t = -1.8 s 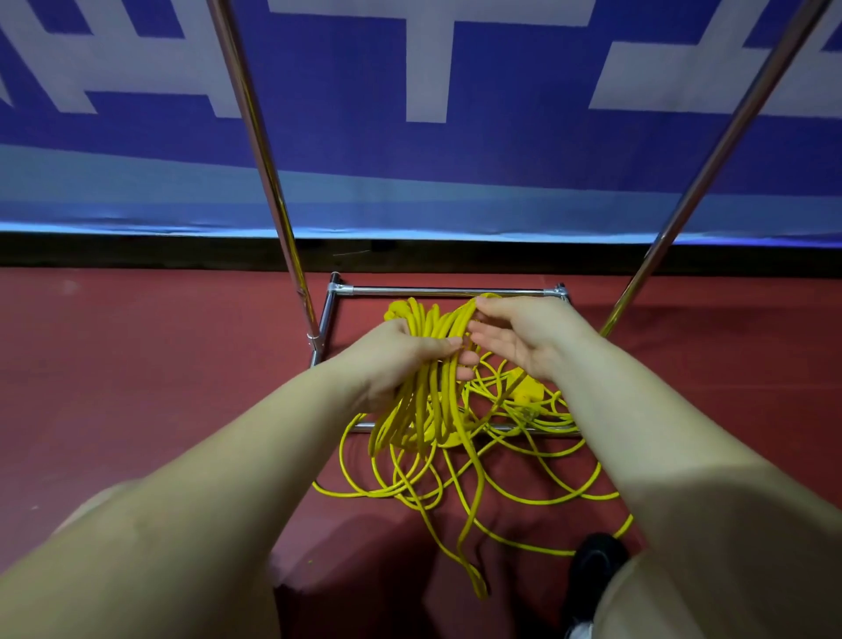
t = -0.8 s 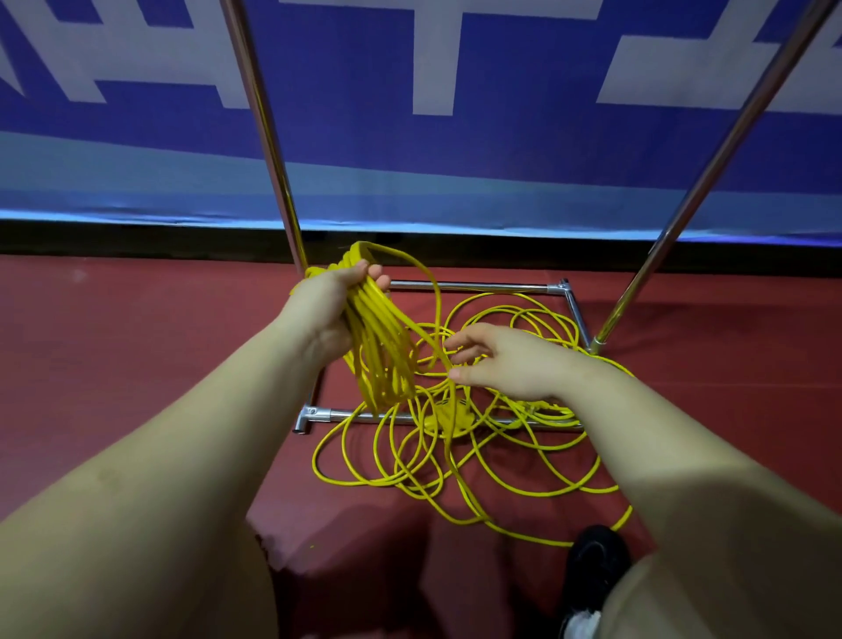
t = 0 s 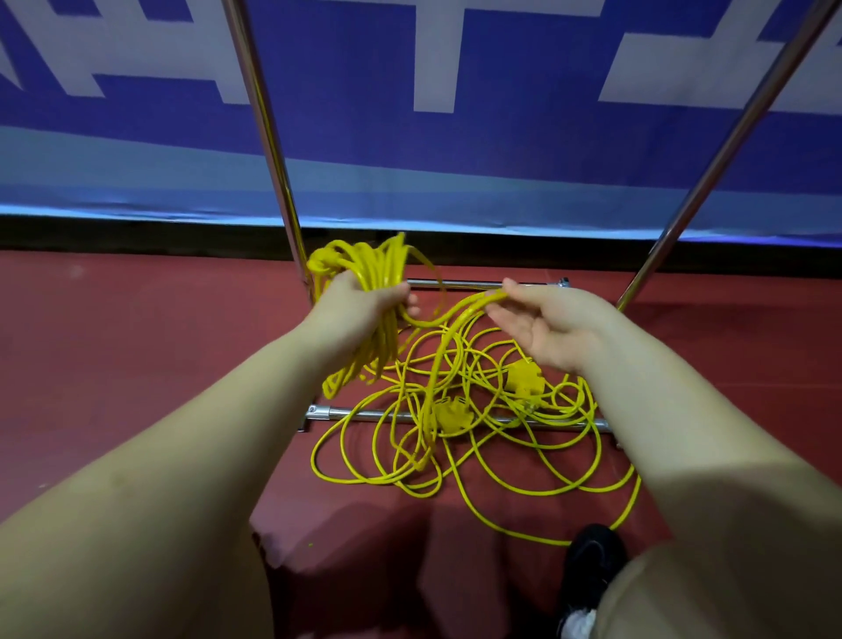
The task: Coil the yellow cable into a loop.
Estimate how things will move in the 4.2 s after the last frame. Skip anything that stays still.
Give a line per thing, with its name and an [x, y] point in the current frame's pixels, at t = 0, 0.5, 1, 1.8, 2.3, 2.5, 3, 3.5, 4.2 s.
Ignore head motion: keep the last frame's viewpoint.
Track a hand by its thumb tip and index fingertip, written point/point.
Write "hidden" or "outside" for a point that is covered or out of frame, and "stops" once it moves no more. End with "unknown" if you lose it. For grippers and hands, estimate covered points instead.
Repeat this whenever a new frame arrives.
yellow extension cable: [379, 329] [420, 346] [375, 329] [394, 340] [425, 360] [423, 358] [363, 326] [360, 318] [425, 351]
left hand: [404, 285]/[404, 290] [444, 309]/[444, 309] [378, 262]/[386, 265] [428, 288]/[426, 305] [465, 319]/[460, 330] [459, 314]/[448, 323] [347, 251]/[351, 250] [395, 268]/[383, 271] [456, 322]/[441, 324]
right hand: [495, 286]/[494, 291] [488, 258]/[483, 287] [418, 370]/[426, 370] [474, 286]/[468, 282] [452, 285]/[451, 285] [450, 274]/[452, 288] [446, 385]/[465, 397] [494, 300]/[491, 306] [503, 264]/[493, 272]

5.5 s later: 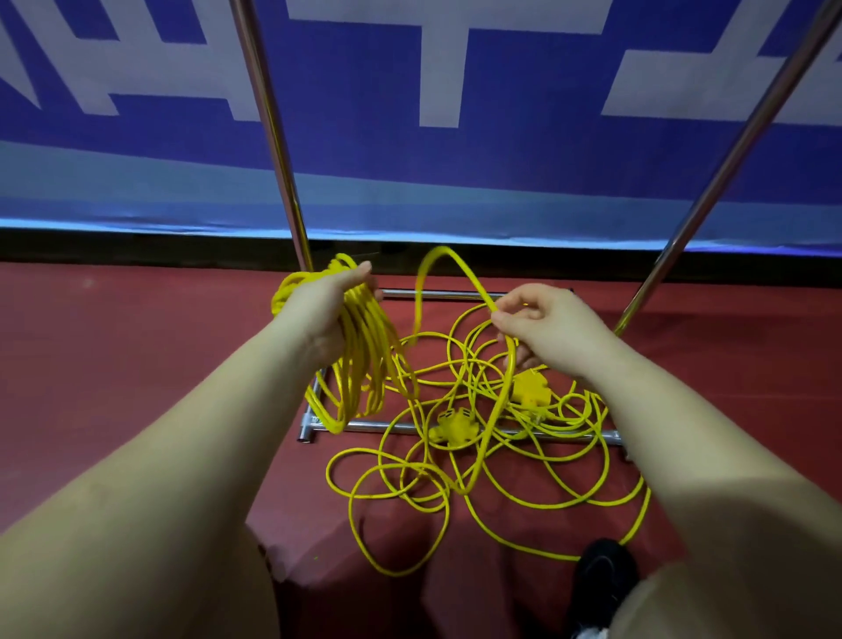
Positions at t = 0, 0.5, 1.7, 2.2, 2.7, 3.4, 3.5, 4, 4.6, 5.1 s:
yellow extension cable: [362, 340] [404, 363] [364, 331] [383, 333] [448, 373] [379, 342] [359, 346] [407, 360] [434, 376] [384, 350]
left hand: [373, 265]/[376, 276] [429, 281]/[440, 306] [355, 257]/[363, 263] [419, 299]/[405, 295] [477, 348]/[471, 335] [381, 276]/[387, 278] [360, 277]/[365, 279] [432, 313]/[430, 322] [464, 338]/[460, 337] [390, 267]/[389, 283]
right hand: [490, 313]/[494, 312] [460, 318]/[437, 304] [471, 395]/[480, 413] [519, 286]/[511, 300] [516, 265]/[506, 280] [447, 378]/[465, 397] [466, 382]/[478, 391] [482, 310]/[475, 313] [468, 290]/[466, 300] [450, 409]/[459, 424]

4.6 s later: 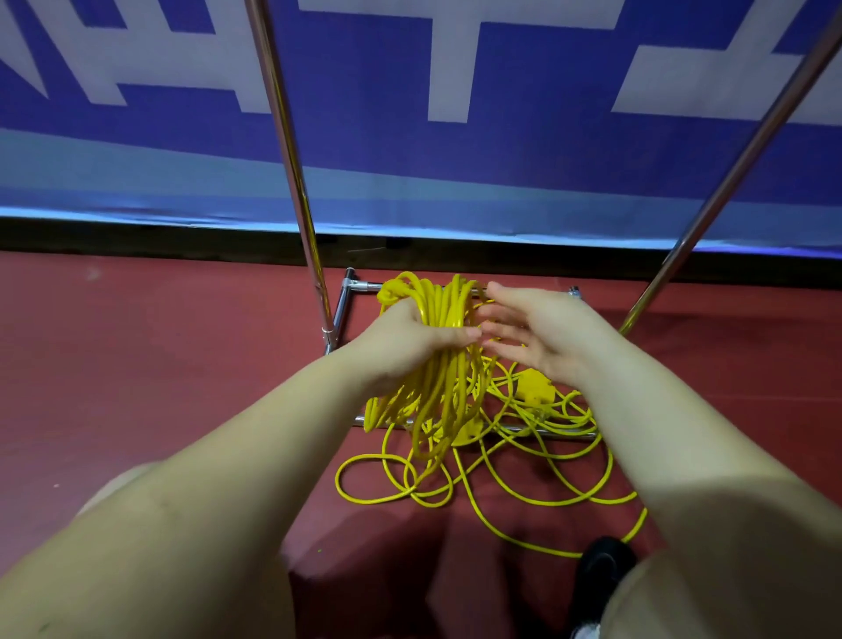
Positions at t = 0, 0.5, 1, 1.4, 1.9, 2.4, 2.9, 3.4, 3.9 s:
yellow extension cable: [445, 372] [395, 344] [406, 351] [385, 338] [363, 323] [456, 370] [460, 370] [417, 353] [366, 333]
left hand: [476, 334]/[472, 333] [401, 262]/[400, 278] [406, 271]/[409, 285] [386, 259]/[389, 271] [370, 249]/[370, 257] [487, 344]/[483, 341] [486, 338]/[492, 343] [435, 292]/[443, 300] [364, 259]/[372, 266]
right hand: [480, 286]/[478, 296] [460, 405]/[469, 420] [425, 369]/[435, 359] [458, 329]/[462, 358] [510, 333]/[512, 340] [530, 285]/[526, 285] [541, 274]/[536, 276] [440, 360]/[459, 364] [502, 373]/[494, 370]

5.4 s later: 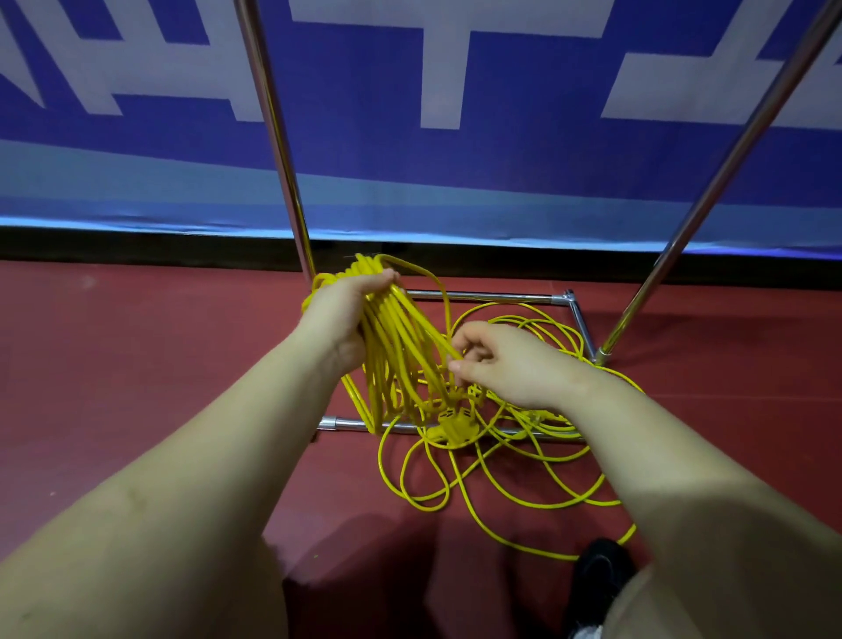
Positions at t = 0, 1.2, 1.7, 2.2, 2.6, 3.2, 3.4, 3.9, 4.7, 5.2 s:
yellow extension cable: [392, 343] [436, 369] [419, 361] [368, 332] [376, 349] [428, 368] [433, 371] [412, 358] [405, 345] [426, 361]
left hand: [397, 277]/[404, 280] [466, 341]/[461, 335] [440, 304]/[436, 311] [363, 257]/[368, 264] [384, 273]/[387, 283] [479, 342]/[461, 343] [477, 345]/[474, 336] [427, 292]/[427, 299] [438, 322]/[419, 318] [462, 330]/[441, 333]
right hand: [443, 362]/[447, 358] [516, 276]/[514, 291] [439, 364]/[458, 354] [474, 417]/[481, 434] [494, 307]/[488, 310] [485, 298]/[473, 297] [480, 294]/[462, 289] [446, 365]/[456, 378] [510, 287]/[506, 295] [508, 268]/[500, 283]

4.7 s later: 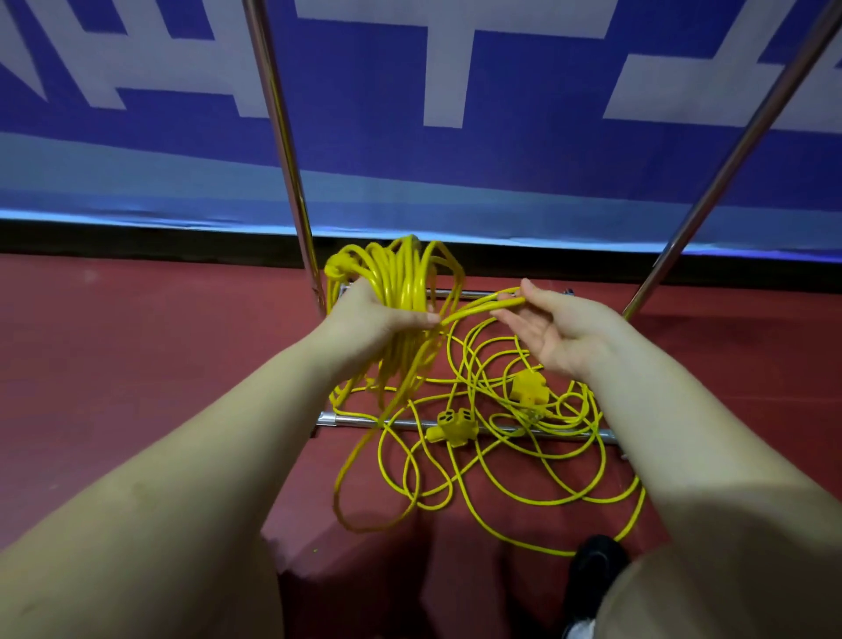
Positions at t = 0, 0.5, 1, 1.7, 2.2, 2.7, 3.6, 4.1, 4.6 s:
yellow extension cable: [408, 340] [429, 357] [405, 343] [417, 352] [433, 369] [405, 352] [378, 337] [378, 339] [345, 335]
left hand: [441, 318]/[422, 313] [465, 325]/[444, 329] [423, 283]/[416, 292] [452, 311]/[447, 315] [470, 332]/[468, 330] [426, 285]/[419, 298] [382, 260]/[383, 269] [382, 256]/[383, 265] [356, 259]/[351, 267]
right hand: [513, 284]/[509, 292] [511, 265]/[503, 280] [444, 382]/[447, 386] [496, 291]/[497, 292] [478, 275]/[476, 306] [441, 371]/[446, 361] [446, 375]/[459, 392] [454, 355]/[441, 354] [503, 397]/[492, 402]

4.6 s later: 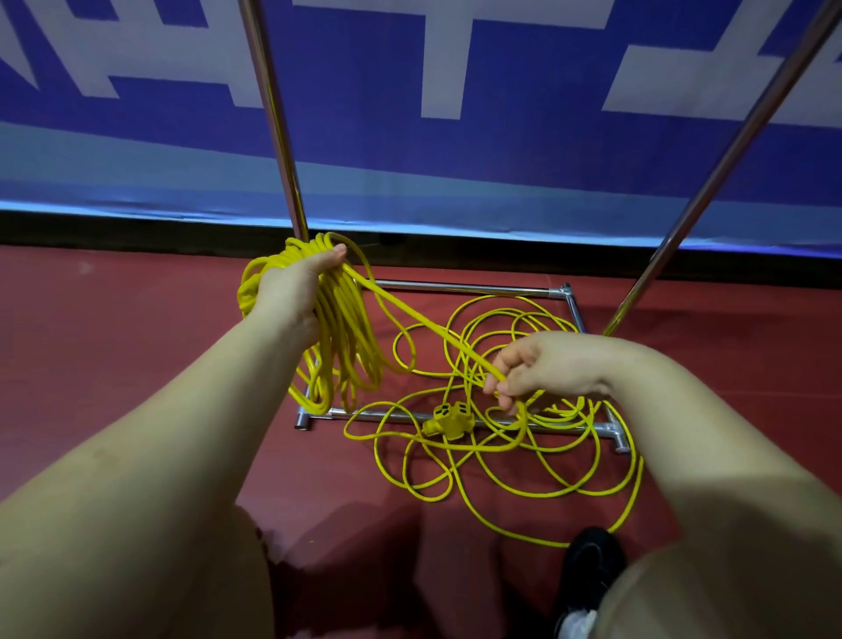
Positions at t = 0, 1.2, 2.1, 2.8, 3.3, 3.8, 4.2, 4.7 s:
yellow extension cable: [339, 327] [421, 340] [378, 329] [418, 339] [426, 352] [411, 350] [380, 335] [338, 317]
left hand: [350, 251]/[346, 259] [442, 275]/[434, 288] [399, 260]/[399, 271] [464, 297]/[453, 302] [458, 302]/[455, 306] [438, 277]/[433, 290] [390, 255]/[388, 269] [363, 253]/[350, 259]
right hand: [497, 390]/[486, 394] [429, 286]/[450, 309] [476, 283]/[470, 283] [470, 267]/[468, 271] [445, 270]/[450, 310] [422, 304]/[429, 311] [432, 342]/[446, 355] [489, 312]/[490, 317]

